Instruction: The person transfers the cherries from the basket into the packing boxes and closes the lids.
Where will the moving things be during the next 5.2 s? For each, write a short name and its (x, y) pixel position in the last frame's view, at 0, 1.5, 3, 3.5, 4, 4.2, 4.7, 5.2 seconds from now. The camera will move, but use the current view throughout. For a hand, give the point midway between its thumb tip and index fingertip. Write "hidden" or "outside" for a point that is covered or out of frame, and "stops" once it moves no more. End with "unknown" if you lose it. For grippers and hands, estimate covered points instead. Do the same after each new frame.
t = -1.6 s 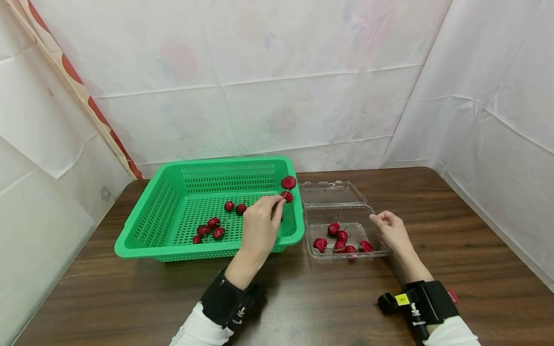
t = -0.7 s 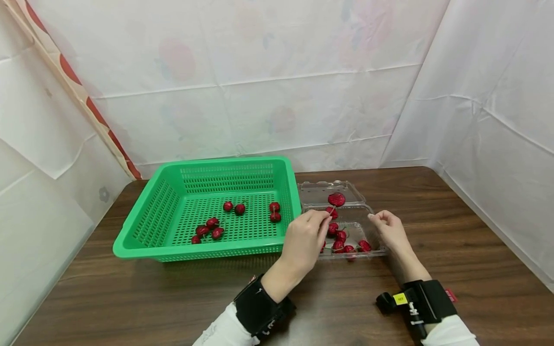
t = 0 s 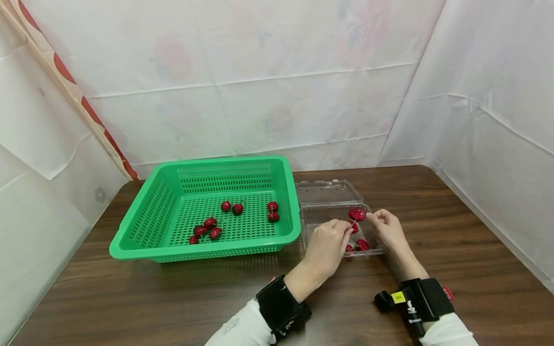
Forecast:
pair of red cherries: (356, 219) (356, 233) stops
left hand: (346, 231) (340, 239) (327, 227) (299, 209) (272, 201) (268, 205) (266, 213) (268, 219)

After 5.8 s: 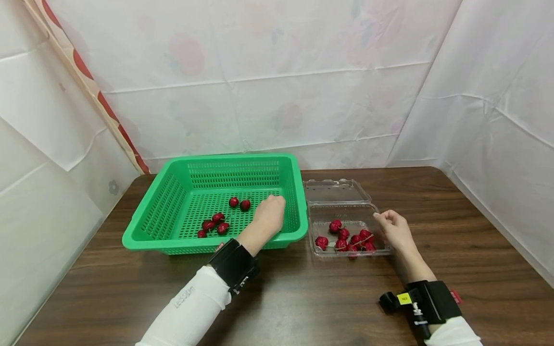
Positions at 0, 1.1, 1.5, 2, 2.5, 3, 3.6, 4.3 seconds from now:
pair of red cherries: hidden (283, 203) (297, 200) (322, 202) (333, 216) (335, 224) (333, 224) (329, 226)
left hand: (274, 213) (275, 209) (291, 211) (314, 218) (324, 231) (326, 240) stops

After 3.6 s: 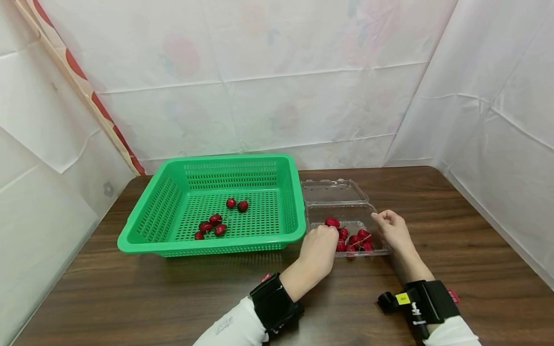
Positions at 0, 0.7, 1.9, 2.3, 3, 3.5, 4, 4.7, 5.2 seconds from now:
pair of red cherries: (218, 225) (218, 225) (218, 225) (218, 225) hidden hidden hidden (235, 219) (243, 216)
left hand: (324, 244) (324, 244) (285, 216) (257, 208) (227, 214) (226, 224) (219, 217) (225, 215) (228, 211)

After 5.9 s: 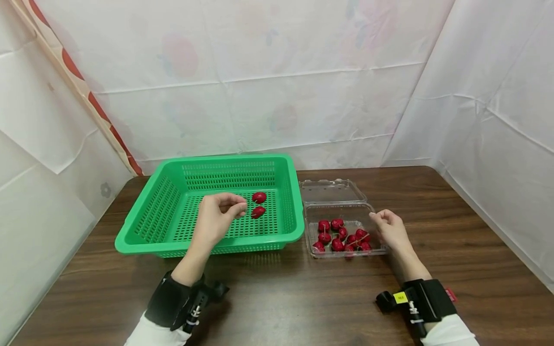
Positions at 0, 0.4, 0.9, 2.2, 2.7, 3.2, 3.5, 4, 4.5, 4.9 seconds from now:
pair of red cherries: (259, 205) (283, 207) (317, 210) (357, 219) (359, 218) (355, 224) (354, 226) stops
left hand: (239, 206) (261, 209) (295, 214) (343, 222) (349, 221) (345, 224) (345, 223) (346, 221) (340, 217) (316, 206)

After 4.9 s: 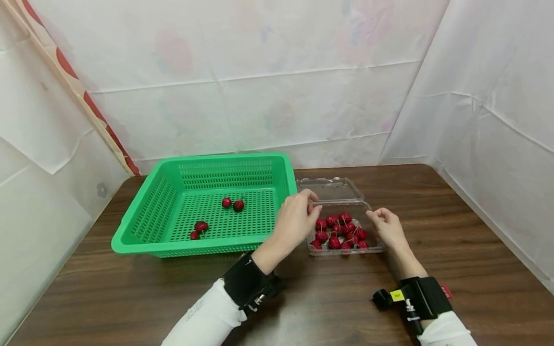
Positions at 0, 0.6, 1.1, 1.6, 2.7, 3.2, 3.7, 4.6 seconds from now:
pair of red cherries: (198, 231) (198, 231) (198, 231) hidden hidden hidden hidden (212, 216)
left hand: (313, 205) (266, 203) (235, 207) (211, 213) unknown

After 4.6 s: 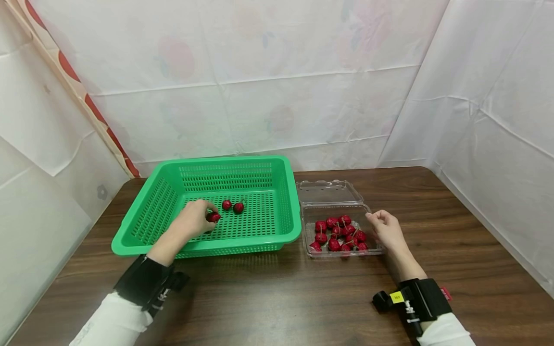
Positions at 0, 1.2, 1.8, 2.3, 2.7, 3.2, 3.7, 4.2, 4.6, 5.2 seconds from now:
pair of red cherries: (212, 217) (246, 209) (287, 217) (322, 219) (335, 213) (337, 206) hidden hidden hidden hidden
left hand: (207, 219) (245, 207) (289, 214) (320, 217) (329, 213) (328, 208) (321, 211) (323, 218) (326, 220) (328, 219)

